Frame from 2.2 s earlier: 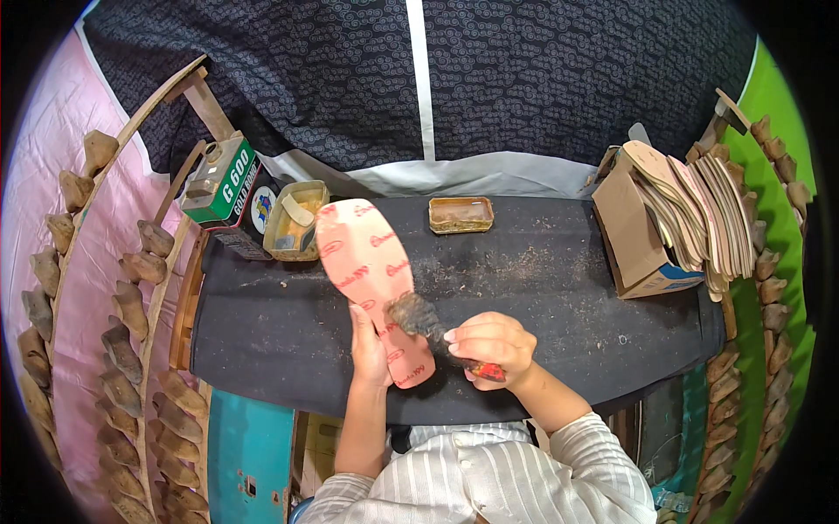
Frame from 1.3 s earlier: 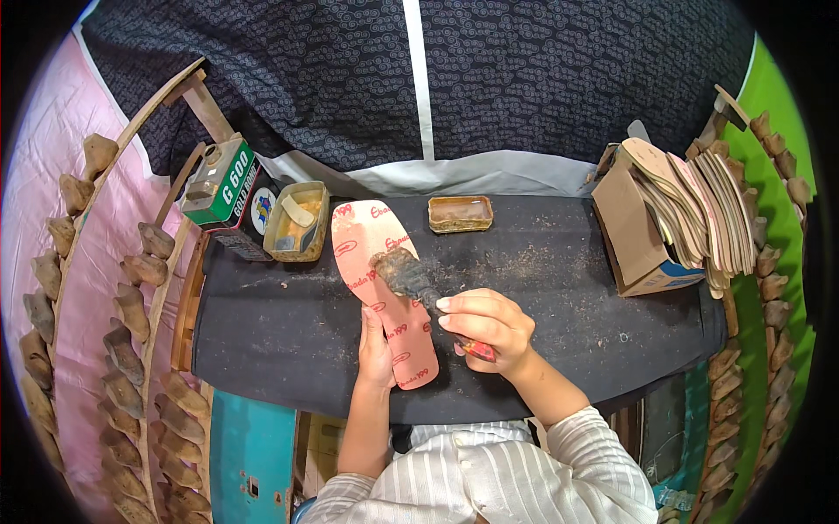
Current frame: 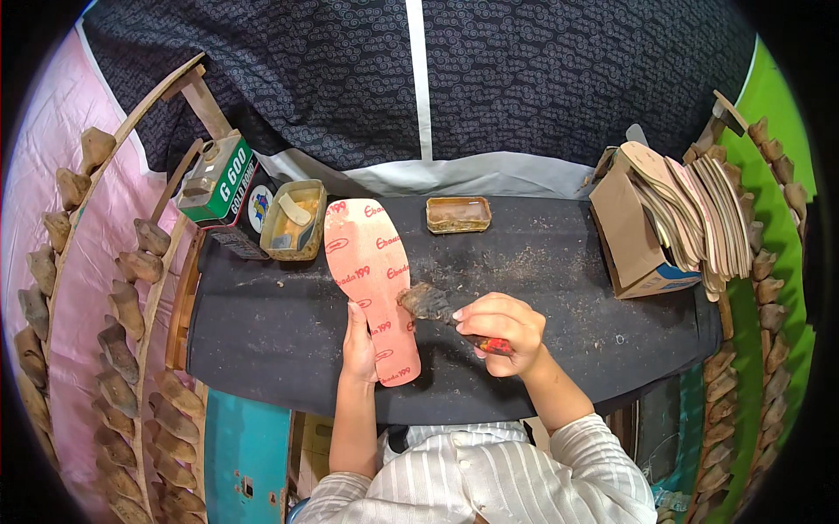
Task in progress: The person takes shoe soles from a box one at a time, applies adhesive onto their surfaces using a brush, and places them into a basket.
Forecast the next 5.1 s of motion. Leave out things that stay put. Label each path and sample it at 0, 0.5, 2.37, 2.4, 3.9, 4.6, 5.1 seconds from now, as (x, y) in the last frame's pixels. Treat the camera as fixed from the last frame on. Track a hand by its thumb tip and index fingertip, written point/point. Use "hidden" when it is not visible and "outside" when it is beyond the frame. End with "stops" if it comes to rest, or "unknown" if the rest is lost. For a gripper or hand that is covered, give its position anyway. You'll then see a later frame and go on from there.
pink printed shoe sole: (375, 292) (384, 298) (385, 299) (384, 298) (367, 301) (365, 313) (386, 316)
red-handled glue brush: (454, 320) (453, 308) (454, 295) (452, 294) (452, 291) (478, 219) (465, 242)
left hand: (344, 301)/(384, 283) (351, 307)/(397, 292) (355, 306)/(402, 291) (354, 306)/(401, 291) (336, 307)/(381, 289) (320, 311)/(379, 288) (343, 316)/(407, 300)
right hand: (465, 341)/(466, 323) (456, 338)/(459, 318) (465, 319)/(466, 301) (464, 320)/(464, 303) (473, 317)/(468, 302) (487, 230)/(480, 218) (481, 271)/(478, 257)

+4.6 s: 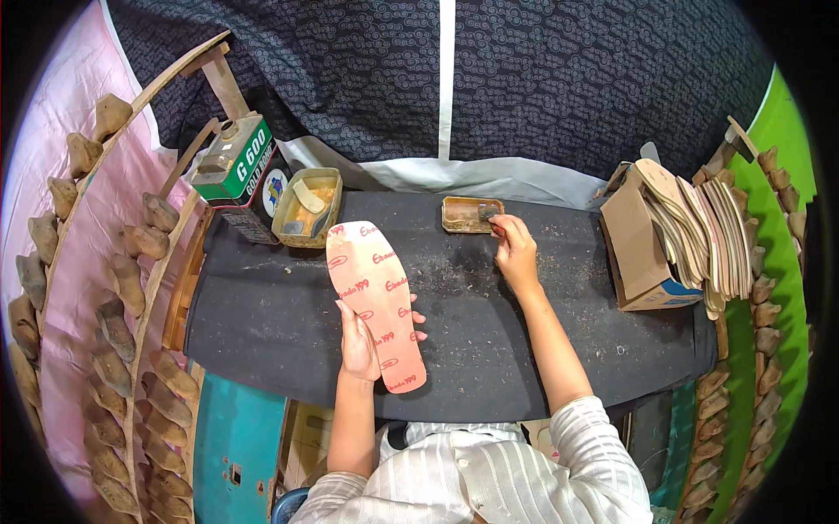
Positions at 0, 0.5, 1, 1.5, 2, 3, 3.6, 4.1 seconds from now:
pink printed shoe sole: (379, 305) (400, 309) (404, 312) (404, 312) (406, 311) (388, 314) (395, 315) (407, 315)
red-handled glue brush: (494, 221) (489, 241) (434, 303) (442, 298) (441, 276) (495, 207) (506, 199) (438, 281)
left hand: (333, 300)/(394, 281) (357, 306)/(422, 295) (362, 309)/(420, 299) (364, 307)/(422, 298) (364, 303)/(425, 297) (345, 307)/(405, 297) (352, 308)/(413, 299) (364, 310)/(426, 305)
right hand: (502, 233)/(497, 220) (501, 270)/(502, 256) (439, 333)/(438, 317) (450, 328)/(450, 309) (445, 314)/(448, 290) (510, 215)/(500, 200) (526, 218)/(516, 197) (449, 312)/(446, 293)

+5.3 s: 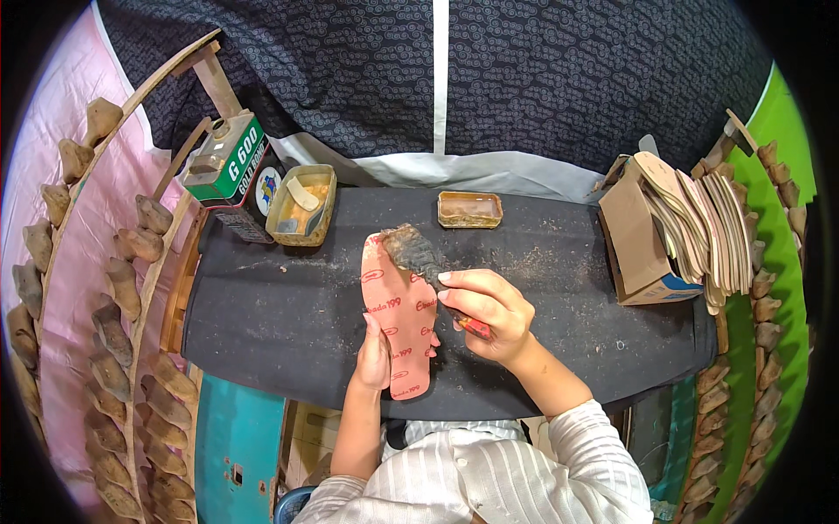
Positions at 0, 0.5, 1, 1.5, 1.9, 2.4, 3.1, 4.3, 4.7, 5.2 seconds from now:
pink printed shoe sole: (401, 314) (401, 314) (395, 312) (383, 311) (387, 312) (385, 307) (391, 305) (384, 309) (381, 311) (390, 314)
red-handled glue brush: (437, 280) (451, 278) (444, 291) (441, 300) (430, 300) (428, 309) (442, 285) (460, 286) stops
left hand: (359, 312)/(421, 305) (360, 311)/(421, 305) (353, 311)/(415, 299) (340, 309)/(404, 296) (342, 309)/(402, 293) (339, 302)/(398, 282) (345, 300)/(403, 285) (340, 304)/(402, 294) (337, 308)/(402, 299) (346, 309)/(408, 300)
right hand: (454, 310)/(445, 294) (466, 310)/(465, 290) (462, 320)/(454, 304) (458, 324)/(448, 308) (447, 330)/(441, 315) (440, 339)/(434, 322) (451, 321)/(449, 303) (487, 306)/(472, 290) (482, 308)/(472, 293) (471, 304)/(462, 288)

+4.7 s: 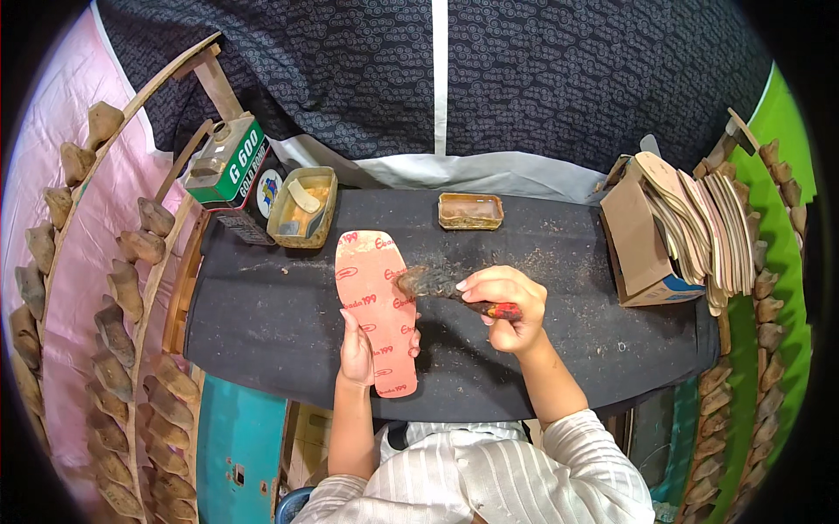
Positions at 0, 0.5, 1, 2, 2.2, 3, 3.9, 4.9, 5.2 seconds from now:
pink printed shoe sole: (380, 313) (390, 316) (386, 316) (388, 318) (391, 317) (374, 308) (361, 315) (373, 317) (376, 317)
red-handled glue brush: (458, 293) (453, 291) (442, 284) (440, 284) (433, 268) (412, 337) (489, 229) (488, 218) (493, 218)
left hand: (337, 309)/(402, 301) (345, 311)/(407, 302) (343, 311)/(404, 300) (345, 313)/(405, 303) (347, 312)/(408, 305) (333, 302)/(379, 282) (321, 310)/(370, 291) unknown
right hand: (480, 310)/(469, 295) (469, 306)/(459, 290) (470, 308)/(451, 288) (469, 297)/(451, 279) (465, 293)/(448, 275) (442, 347)/(419, 341) (505, 247)/(499, 232) (492, 227)/(497, 217) (500, 228)/(505, 217)

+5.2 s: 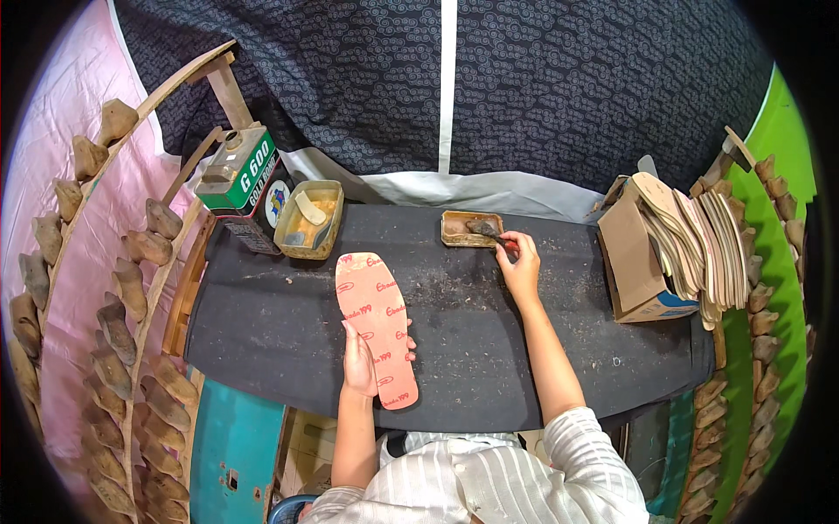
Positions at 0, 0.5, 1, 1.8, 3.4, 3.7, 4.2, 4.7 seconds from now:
pink printed shoe sole: (379, 329) (379, 330) (403, 332) (418, 377) outside outside outside outside
left hand: (340, 320)/(393, 309) (341, 320)/(394, 309) (364, 324)/(424, 317) (420, 408)/(404, 381) outside outside outside outside
right hand: (499, 246)/(505, 236) (503, 258)/(516, 244) (427, 321)/(431, 298) (437, 366)/(435, 346) outside outside/(312, 519) (331, 519)/(318, 506) (333, 522)/(323, 516)

